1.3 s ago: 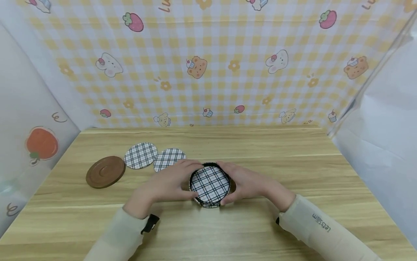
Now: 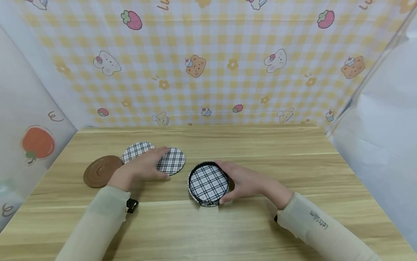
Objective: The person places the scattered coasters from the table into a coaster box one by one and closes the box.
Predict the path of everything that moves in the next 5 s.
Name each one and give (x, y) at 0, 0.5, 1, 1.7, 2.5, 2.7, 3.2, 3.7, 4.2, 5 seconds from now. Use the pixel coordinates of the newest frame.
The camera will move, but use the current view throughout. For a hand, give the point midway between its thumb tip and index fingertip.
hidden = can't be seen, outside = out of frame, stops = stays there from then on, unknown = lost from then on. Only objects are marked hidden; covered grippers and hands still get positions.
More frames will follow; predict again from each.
black-and-white plaid coaster: (169, 161) (170, 162) (173, 164) (175, 164) (191, 170) (195, 172) (204, 175) (207, 178) stops
left hand: (166, 162) (167, 163) (171, 166) (172, 167) (188, 172) (191, 174) (201, 177) (203, 180) (205, 182) (200, 179)

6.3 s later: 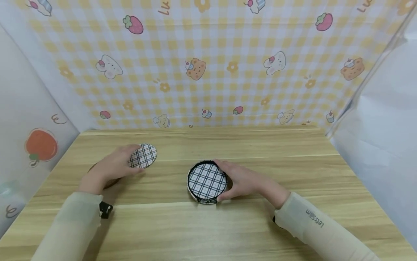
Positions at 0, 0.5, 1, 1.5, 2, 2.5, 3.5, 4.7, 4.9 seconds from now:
black-and-white plaid coaster: (141, 157) (142, 156) (142, 157) (144, 157) (146, 159) (150, 162) (163, 166) (187, 171) (192, 172)
left hand: (139, 158) (139, 157) (140, 158) (142, 160) (145, 161) (148, 164) (161, 168) (185, 174) (190, 176)

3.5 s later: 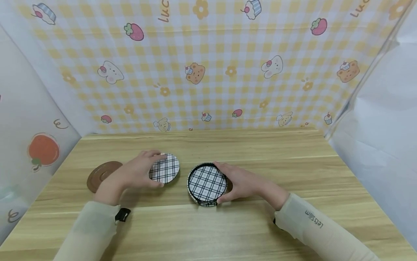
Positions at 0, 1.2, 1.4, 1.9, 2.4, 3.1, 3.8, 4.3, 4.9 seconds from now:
black-and-white plaid coaster: (164, 168) (188, 173) (192, 174) (201, 178) (207, 181) stops
left hand: (161, 171) (185, 176) (190, 178) (199, 181) (205, 185) (209, 186) (200, 184) (180, 184) (124, 176)

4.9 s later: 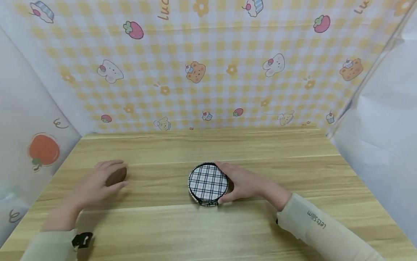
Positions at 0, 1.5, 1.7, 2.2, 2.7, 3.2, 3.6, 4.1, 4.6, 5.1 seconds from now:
round brown lid: (113, 175) (111, 176) (111, 177) (117, 177) (126, 177) (137, 177) (147, 177) (163, 179) (179, 179) (193, 179)
left hand: (124, 176) (111, 180) (110, 181) (117, 181) (126, 181) (136, 181) (146, 182) (162, 184) (178, 185) (193, 186)

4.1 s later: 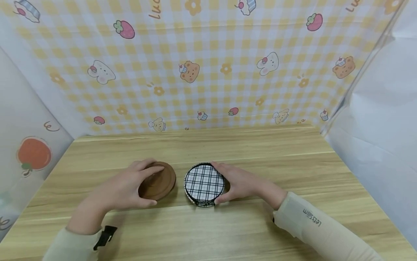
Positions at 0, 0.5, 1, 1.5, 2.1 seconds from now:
round brown lid: (156, 181) (174, 181) (187, 181) (199, 182) hidden
left hand: (157, 186) (174, 187) (189, 187) (200, 187) unknown

